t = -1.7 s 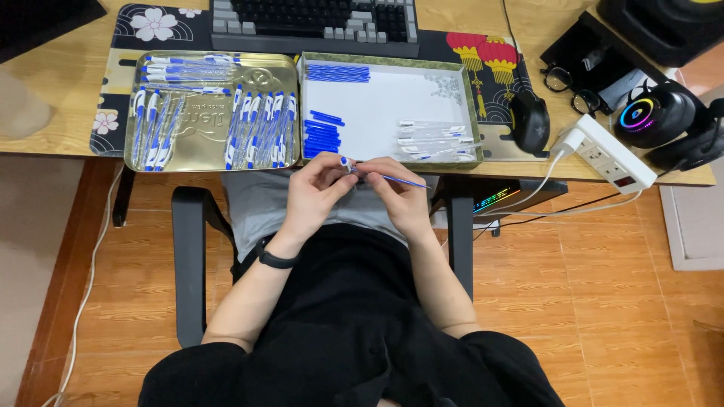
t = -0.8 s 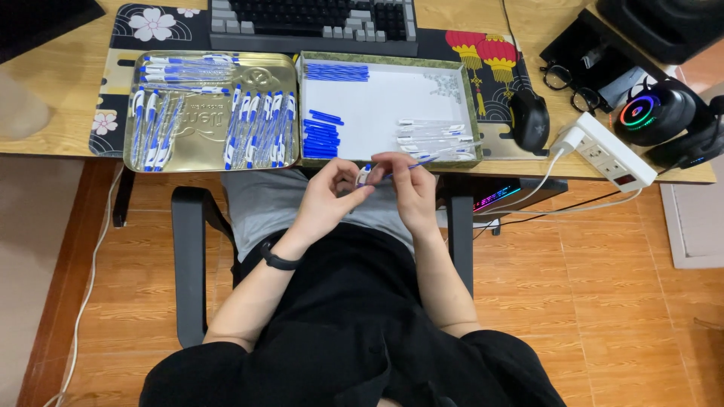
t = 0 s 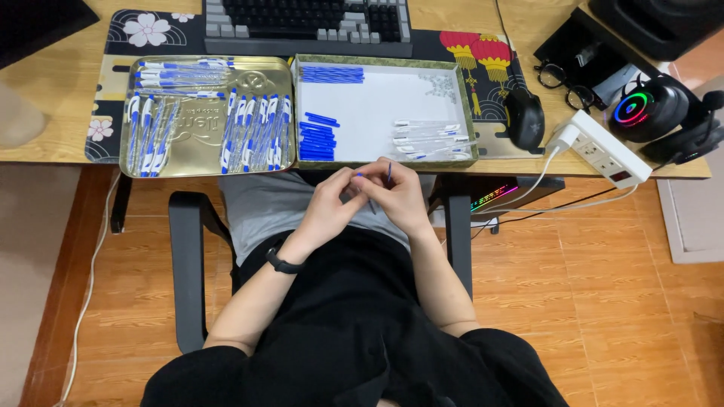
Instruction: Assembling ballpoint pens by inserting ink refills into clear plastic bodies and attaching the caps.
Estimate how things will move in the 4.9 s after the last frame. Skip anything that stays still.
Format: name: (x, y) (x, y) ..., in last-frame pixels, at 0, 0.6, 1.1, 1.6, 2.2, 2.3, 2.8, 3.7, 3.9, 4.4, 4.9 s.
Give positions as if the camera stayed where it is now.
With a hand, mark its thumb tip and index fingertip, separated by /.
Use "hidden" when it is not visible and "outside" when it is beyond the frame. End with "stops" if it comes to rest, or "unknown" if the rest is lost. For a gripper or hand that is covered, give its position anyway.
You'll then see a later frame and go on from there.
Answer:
blue ink refill: (389, 173) (417, 179) (413, 178) (454, 143) (334, 90) (322, 93) (317, 98) (319, 103) (319, 97) (369, 114) (423, 133)
clear pen body with white clip: (355, 184) (375, 207) (348, 182) (338, 167) hidden hidden hidden hidden hidden (305, 192) (351, 157)
blue pen plunger: (359, 176) (377, 187) (367, 175) (408, 132) (331, 115) (313, 113) (307, 116) (311, 116) (317, 113) stops
left hand: (369, 191)/(367, 186) (380, 209)/(386, 205) (362, 183)/(367, 180) (343, 163)/(357, 174) (360, 179)/(370, 200) (360, 180)/(369, 201) (362, 180)/(371, 202) (360, 179)/(370, 198) (362, 182)/(374, 203) (270, 174)/(299, 173) (319, 186)/(333, 151)
right hand: (355, 181)/(357, 172) (378, 175)/(372, 172) (373, 165)/(361, 166) (400, 133)/(398, 127) (335, 109)/(336, 110) (327, 108)/(332, 115) (308, 111)/(319, 116) (319, 111)/(322, 110) (313, 104)/(315, 103) (332, 192)/(326, 199) (377, 146)/(373, 136)

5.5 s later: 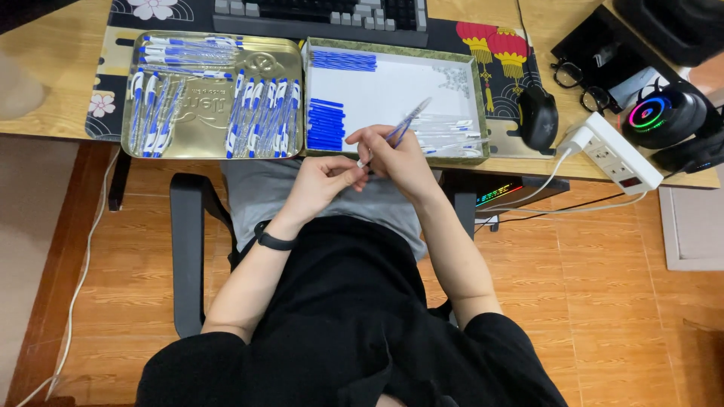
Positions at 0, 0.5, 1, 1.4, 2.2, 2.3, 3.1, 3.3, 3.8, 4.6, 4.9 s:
blue ink refill: (402, 133) (385, 117) (448, 86) (454, 89) (463, 74) (463, 69) (373, 121) (374, 74) (342, 71) (392, 58) (442, 76)
clear pen body with white clip: (394, 132) (386, 110) (429, 61) (432, 58) (463, 61) (461, 51) (346, 98) (360, 60) (334, 64) (385, 41) (428, 88)
blue ink refill: (391, 135) (373, 165) (371, 135) (374, 134) (378, 135) (380, 134) (352, 128) (372, 79) (341, 79) (344, 69) (344, 69)
left hand: (363, 170)/(366, 172) (370, 173)/(376, 176) (367, 173)/(372, 171) (368, 172)/(372, 170) (370, 175)/(376, 173) (371, 174)/(377, 172) (358, 162)/(366, 158) (369, 170)/(380, 170) (371, 175)/(381, 175) (380, 189)/(390, 192) (384, 193)/(393, 196)
right hand: (364, 130)/(350, 140) (362, 115)/(344, 121) (411, 69)/(388, 80) (406, 83)/(392, 91) (471, 86)/(473, 97) (458, 73)/(470, 91) (346, 129)/(344, 126) (373, 78)/(383, 79) (360, 73)/(364, 78) (397, 64)/(398, 51) (436, 96)/(444, 102)

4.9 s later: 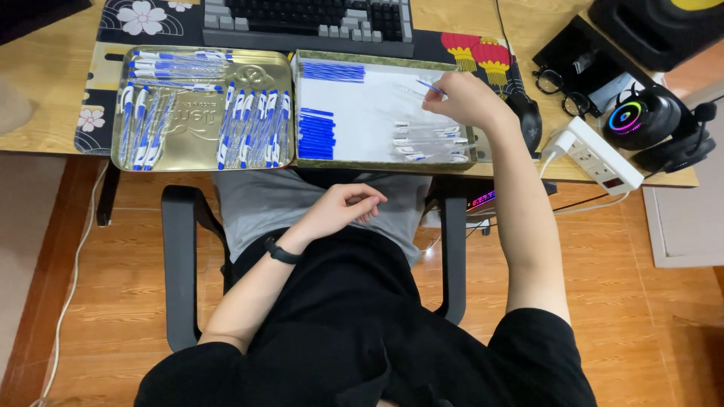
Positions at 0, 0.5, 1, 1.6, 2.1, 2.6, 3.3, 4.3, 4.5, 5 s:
blue ink refill: (430, 86) (432, 106) (441, 105) (448, 123) (469, 97) (466, 164) (441, 162) (389, 171) (412, 166) (399, 169)
clear pen body with white clip: (416, 97) (425, 125) stops
clear pen body with white clip: (225, 124) (225, 124) (225, 124) (225, 124) (225, 124) (227, 115) (209, 116) (364, 184) (356, 175) (345, 164)
blue pen plunger: hidden hidden hidden hidden hidden (233, 86) (220, 80) (358, 187) (368, 163) (355, 145)
left hand: (377, 200)/(386, 202) (379, 203)/(387, 202) (378, 204)/(387, 203) (379, 205)/(388, 205) (313, 153)/(330, 150) (221, 133)/(220, 127) (201, 138)/(199, 137) (362, 194)/(369, 184) (349, 174)/(362, 175) (340, 163)/(341, 157)
right hand: (424, 105)/(433, 111) (431, 134)/(430, 126) (434, 125)/(435, 124) (439, 143)/(441, 141) (456, 109)/(441, 115) (470, 150)/(441, 155) (436, 151)/(416, 160) (376, 172)/(363, 152) (412, 157)/(380, 148) (377, 165)/(372, 158)

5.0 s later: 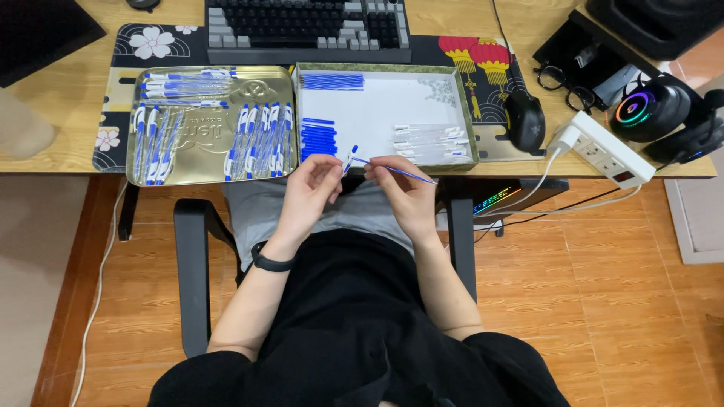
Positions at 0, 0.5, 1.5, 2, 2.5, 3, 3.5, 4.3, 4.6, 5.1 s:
blue ink refill: (396, 171) (379, 184) (382, 183) (386, 175) (388, 164) (388, 169) (404, 166) (496, 98) (379, 99) (309, 97)
clear pen body with white clip: (345, 168) (339, 174) (339, 173) (340, 174) (354, 184) (353, 184) (362, 187) (376, 190) (382, 198) (382, 218)
blue pen plunger: (354, 149) (325, 148) (328, 160) (334, 162) (366, 171) (362, 173) (373, 174) (455, 108) (358, 98) (313, 117)
left hand: (339, 168)/(341, 162) (338, 166)/(338, 151) (347, 178)/(339, 163) (349, 181)/(339, 167) (365, 187)/(353, 179) (366, 186)/(357, 176) (369, 191)/(367, 181) (379, 201)/(383, 189) (382, 209)/(389, 201) (387, 224)/(394, 218)
right hand: (375, 168)/(369, 161) (360, 173)/(349, 164) (358, 179)/(349, 175) (370, 171)/(357, 173) (368, 175)/(361, 166) (361, 180)/(361, 171) (374, 171)/(373, 165) (458, 100)/(459, 92) (359, 104)/(356, 103) (308, 107)/(334, 112)

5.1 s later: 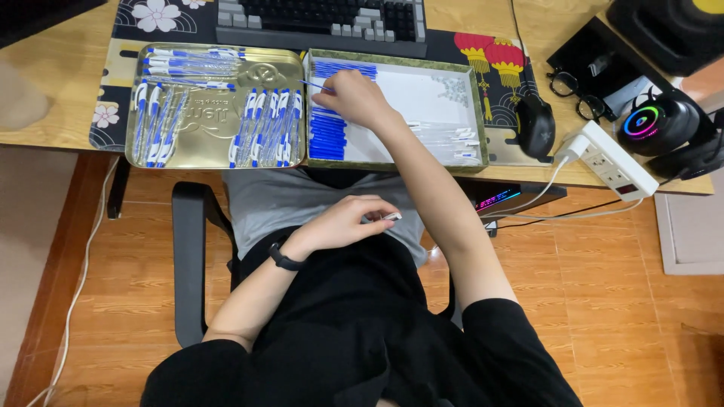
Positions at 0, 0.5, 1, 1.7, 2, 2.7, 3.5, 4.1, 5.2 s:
blue ink refill: (318, 86) (336, 83) (369, 122) (417, 115) (402, 119) (397, 129) (454, 89) (371, 146) (345, 72)
clear pen body with white clip: (387, 217) (389, 218) (355, 200) (366, 136) (371, 122) (390, 103) (453, 79) (358, 126) (336, 62)
blue ink refill: hidden hidden (363, 209) (377, 141) (379, 138) (375, 143) (369, 129) (365, 153) (335, 79)
left hand: (393, 224)/(399, 217) (393, 225)/(399, 220) (353, 184)/(359, 156) (328, 151)/(330, 141) (353, 168)/(353, 154) (358, 171)/(361, 163) (349, 163)/(354, 155) (354, 167)/(359, 159) (354, 168)/(362, 165)
right hand: (316, 96)/(344, 103) (322, 84)/(354, 97) (353, 123)/(353, 137) (376, 128)/(376, 116) (366, 131)/(365, 125) (368, 134)/(357, 128) (458, 103)/(477, 112) (357, 156)/(360, 156) (360, 76)/(363, 80)

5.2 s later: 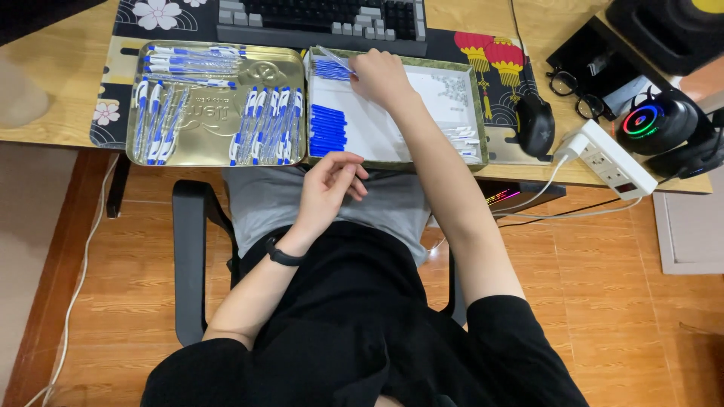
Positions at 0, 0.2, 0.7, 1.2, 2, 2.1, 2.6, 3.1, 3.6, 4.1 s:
blue ink refill: (345, 70) (353, 67) (437, 83) (457, 124) (452, 130) (446, 143) (392, 168) (385, 169) (396, 158) (416, 166)
clear pen body with white clip: (336, 60) (341, 49) (433, 123) stops
blue ink refill: (336, 76) (351, 78) stops
clear pen with blue plunger: (243, 124) (243, 124) (243, 124) (243, 124) (247, 114) (246, 113) (237, 121) (241, 120) (363, 178) (381, 172)
left hand: (354, 165)/(362, 162) (356, 168)/(364, 165) (362, 171)/(370, 168) (359, 170)/(370, 168) (249, 131)/(252, 129) (244, 132)/(248, 129) (234, 139)/(232, 127) (237, 131)/(235, 120) (367, 183)/(376, 166) (369, 187)/(373, 176)
right hand: (360, 74)/(363, 78) (356, 66)/(362, 67) (431, 106)/(436, 101) (457, 153)/(454, 145) (441, 138)/(423, 142) (434, 153)/(416, 157) (384, 175)/(372, 179) (376, 175)/(366, 177) (382, 166)/(375, 160) (395, 160)/(377, 148)

